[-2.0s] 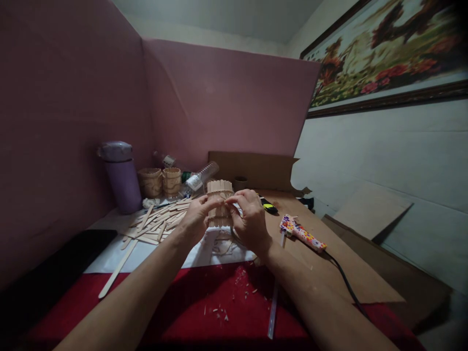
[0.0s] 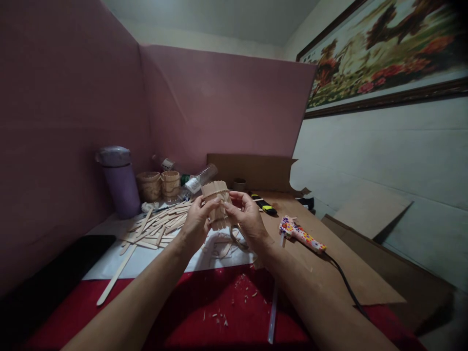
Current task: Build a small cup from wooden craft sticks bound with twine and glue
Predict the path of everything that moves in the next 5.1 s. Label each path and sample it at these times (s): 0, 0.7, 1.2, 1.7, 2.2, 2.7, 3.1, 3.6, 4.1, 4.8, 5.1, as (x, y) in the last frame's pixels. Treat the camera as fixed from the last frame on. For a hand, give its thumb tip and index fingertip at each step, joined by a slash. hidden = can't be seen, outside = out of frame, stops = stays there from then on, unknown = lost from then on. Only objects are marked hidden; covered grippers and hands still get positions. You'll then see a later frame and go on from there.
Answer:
wooden craft-stick cup with twine: (216, 204) (218, 201) (223, 197) (221, 201) stops
right hand: (223, 201)/(228, 195) (217, 212)/(220, 193) (214, 213)/(228, 188) (224, 202)/(228, 190) (224, 202)/(228, 192) (224, 204)/(228, 191) (224, 205)/(228, 191) (225, 204)/(228, 190) (226, 204)/(227, 192) stops

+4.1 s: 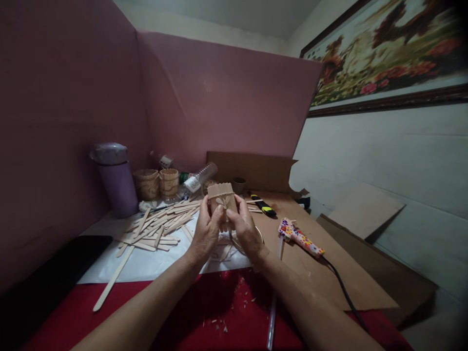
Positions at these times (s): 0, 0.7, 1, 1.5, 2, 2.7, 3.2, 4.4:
floral hot glue gun: (298, 236) (298, 236) (298, 236) (298, 236) (298, 236) (298, 236) (298, 236) (289, 229)
left hand: (223, 203)/(218, 193) (217, 200)/(214, 195) (222, 199)/(223, 197) (224, 202)/(223, 200) (219, 206)/(215, 208) (210, 202)/(208, 203) (213, 193)/(224, 194) (206, 193)/(211, 192)
right hand: (227, 208)/(228, 195) (227, 205)/(228, 196) (227, 204)/(227, 196) (225, 206)/(227, 195) (221, 211)/(228, 197) (228, 204)/(236, 196) (221, 205)/(223, 195) (296, 236)/(287, 227)

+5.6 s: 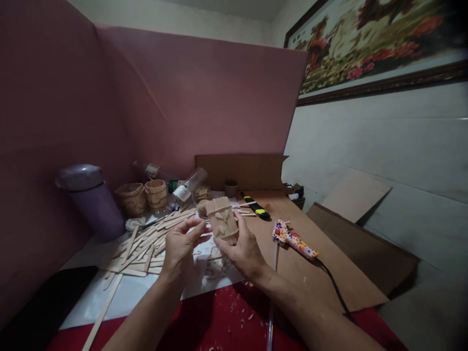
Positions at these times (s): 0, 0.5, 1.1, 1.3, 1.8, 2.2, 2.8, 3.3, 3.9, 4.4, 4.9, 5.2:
left hand: (212, 221)/(204, 222) (218, 225)/(213, 229) (217, 226)/(214, 232) (217, 227)/(214, 232) (218, 227)/(215, 232) (218, 227)/(215, 232) (218, 223)/(212, 218) (222, 225)/(218, 218) (215, 224)/(215, 216) (216, 224)/(209, 224) (219, 226)/(215, 231) (219, 225)/(215, 229)
right hand: (217, 238)/(232, 208) (218, 245)/(230, 212) (217, 246)/(229, 216) (216, 247)/(226, 218) (214, 246)/(226, 215) (221, 229)/(224, 218) (222, 228)/(224, 218) (222, 227)/(223, 218) (223, 226)/(223, 217) (222, 226)/(223, 216) (221, 227)/(223, 216) (219, 231)/(223, 216)

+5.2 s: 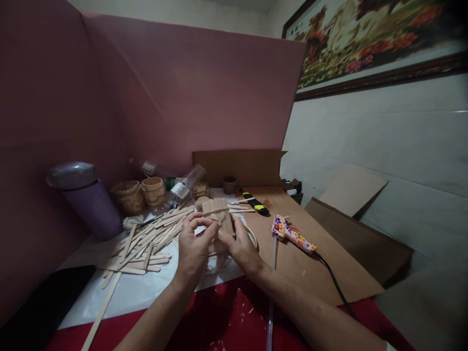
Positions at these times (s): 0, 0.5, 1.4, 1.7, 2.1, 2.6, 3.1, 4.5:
wooden craft-stick cup with twine: (218, 223) (217, 223) (213, 221) (209, 223) (205, 222) (209, 225) (216, 229) (215, 229)
floral hot glue gun: (290, 233) (290, 233) (290, 233) (290, 233) (284, 229) (290, 223) (255, 243) (250, 242)
left hand: (217, 222)/(213, 226) (218, 221)/(213, 227) (206, 209)/(218, 210) (201, 210)/(211, 207) (198, 210)/(206, 205) (202, 212)/(211, 209) (212, 217)/(222, 215) (210, 217)/(221, 211)
right hand: (218, 228)/(221, 213) (217, 229)/(221, 213) (221, 219)/(214, 208) (251, 222)/(246, 208) (291, 239)/(281, 225) (281, 238)/(286, 253) (248, 255)/(267, 279) (243, 251)/(252, 271)

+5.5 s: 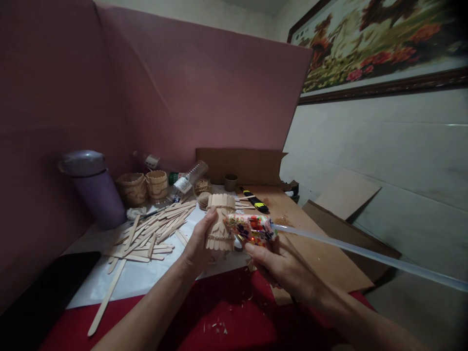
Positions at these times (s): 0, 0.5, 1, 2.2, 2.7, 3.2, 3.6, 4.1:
wooden craft-stick cup with twine: (221, 222) (220, 222) (220, 222) (219, 221) (219, 221) (215, 217) (215, 216) (237, 201)
floral hot glue gun: (253, 230) (256, 230) (258, 231) (262, 229) (288, 213) (280, 224) (287, 228) (287, 228)
left hand: (217, 210)/(230, 210) (218, 209)/(231, 209) (218, 209)/(226, 205) (215, 208)/(227, 208) (214, 209)/(222, 207) (210, 205)/(218, 203) (207, 204)/(220, 204) (211, 226)/(211, 210)
right hand: (245, 242)/(246, 256) (246, 242)/(249, 257) (250, 243)/(252, 261) (253, 240)/(261, 263) (274, 220)/(279, 245) (283, 228)/(283, 226) (208, 239)/(210, 212) (229, 215)/(238, 199)

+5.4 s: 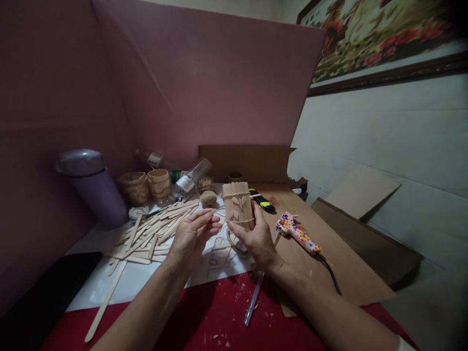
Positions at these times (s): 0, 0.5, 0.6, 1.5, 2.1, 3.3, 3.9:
wooden craft-stick cup with twine: (238, 207) (238, 206) (238, 206) (233, 210) (231, 214) stops
left hand: (212, 216)/(213, 211) (212, 216)/(215, 212) (213, 216)/(215, 212) (224, 216)/(219, 219) (227, 219)/(219, 221) (228, 220)/(221, 223) (225, 214)/(215, 215)
right hand: (230, 223)/(242, 197) (229, 223)/(242, 199) (230, 223)/(243, 198) (225, 230)/(239, 199) (224, 234)/(236, 201) stops

